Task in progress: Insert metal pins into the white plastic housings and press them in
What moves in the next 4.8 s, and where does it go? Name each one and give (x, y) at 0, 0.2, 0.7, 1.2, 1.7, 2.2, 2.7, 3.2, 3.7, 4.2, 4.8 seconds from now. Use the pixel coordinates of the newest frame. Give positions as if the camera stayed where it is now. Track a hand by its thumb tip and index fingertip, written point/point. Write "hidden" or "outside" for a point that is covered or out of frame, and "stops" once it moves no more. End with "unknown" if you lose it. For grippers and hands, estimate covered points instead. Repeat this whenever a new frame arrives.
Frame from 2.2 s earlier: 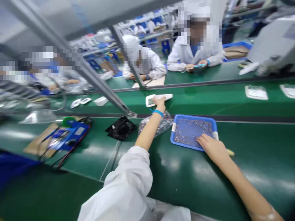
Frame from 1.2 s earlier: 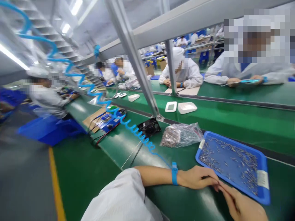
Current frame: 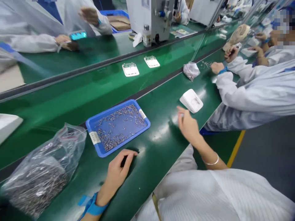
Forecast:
white plastic housing: (192, 101) (190, 100) (149, 147) (146, 145) (146, 145) (148, 145) (147, 152) (146, 156) stops
left hand: (133, 154)/(136, 155) (145, 161)/(150, 159) (148, 161)/(140, 143) (149, 158)/(140, 142) (148, 159)/(140, 141) (149, 161)/(140, 141) (142, 155)/(141, 143) (142, 155)/(142, 144) (142, 154)/(140, 143) (142, 154)/(138, 141) (143, 154)/(139, 140)
right hand: (178, 114)/(178, 110) (194, 112)/(196, 109) (145, 166)/(144, 158) (144, 153)/(147, 152) (139, 154)/(145, 153) (142, 153)/(145, 152) (131, 148)/(131, 160) (128, 134)/(130, 149) (127, 132)/(126, 145) (125, 132)/(132, 145) (126, 134)/(134, 151)

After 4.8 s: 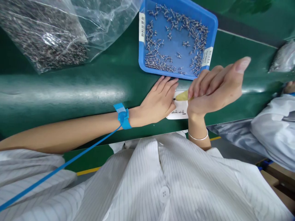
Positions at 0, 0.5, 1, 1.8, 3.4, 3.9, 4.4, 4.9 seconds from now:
white plastic housing: (181, 106) (188, 101) (185, 106) hidden hidden hidden hidden hidden
white plastic housing: hidden hidden hidden hidden hidden outside (273, 92) (226, 113)
yellow pressing tool: (183, 96) (200, 101) (215, 106) (212, 75) hidden hidden hidden hidden
left hand: (173, 102)/(179, 85) (176, 107)/(179, 86) (173, 111)/(178, 85) unknown

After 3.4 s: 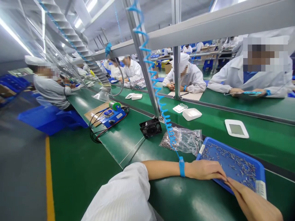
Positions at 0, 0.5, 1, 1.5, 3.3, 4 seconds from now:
left hand: (223, 182)/(225, 179) (221, 182)/(224, 185) outside outside outside outside

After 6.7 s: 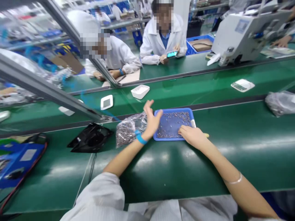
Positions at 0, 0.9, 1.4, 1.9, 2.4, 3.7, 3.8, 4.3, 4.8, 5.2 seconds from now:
white plastic housing: hidden hidden hidden hidden hidden (271, 131) (273, 132) (203, 156) (192, 157) (191, 158)
left hand: (160, 110)/(152, 101) (176, 146)/(178, 139) (176, 145)/(177, 145) (172, 145)/(173, 145) (173, 145)/(173, 145) (176, 151)/(178, 151) (178, 155)/(182, 155) (188, 170)/(189, 150) (181, 160)/(186, 146) (183, 166)/(186, 146)
right hand: (180, 132)/(180, 133) (185, 146)/(178, 142) (184, 147)/(174, 145) (178, 145)/(174, 144) (177, 144)/(173, 143) (254, 140)/(262, 135) (269, 146)/(281, 141) (195, 163)/(196, 162) (186, 161)/(185, 159) (186, 163)/(185, 161)

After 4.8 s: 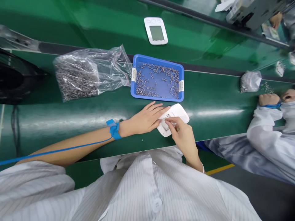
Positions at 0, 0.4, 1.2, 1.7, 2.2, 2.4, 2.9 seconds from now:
white plastic housing: (173, 118) (169, 120) (164, 118) (165, 118) (161, 119) (156, 120) (149, 122)
left hand: (162, 121)/(169, 109) (162, 126)/(169, 108) (162, 127)/(170, 108) (162, 128)/(170, 109) (162, 127)/(171, 109) (162, 123)/(171, 109) (163, 122)/(168, 109)
right hand: (167, 122)/(165, 120) (166, 124)/(165, 122) (161, 123)/(162, 122) (161, 122)/(163, 122) (165, 123)/(163, 121) (173, 122)/(168, 121) (190, 94)/(182, 116)

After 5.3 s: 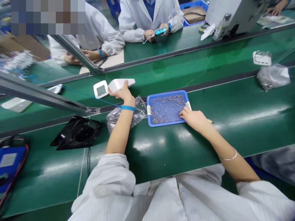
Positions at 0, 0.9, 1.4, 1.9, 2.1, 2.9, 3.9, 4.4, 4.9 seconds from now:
white plastic housing: (120, 85) (83, 91) stops
yellow pressing tool: (210, 122) hidden hidden hidden hidden (197, 126) stops
left hand: (142, 80)/(141, 76) (174, 134)/(174, 131) (170, 137)/(173, 132) (173, 128)/(171, 129) (172, 127)/(171, 129) (170, 128)/(170, 130) (172, 130)/(172, 132) stops
right hand: (181, 115)/(182, 115) (180, 129)/(177, 127) unknown

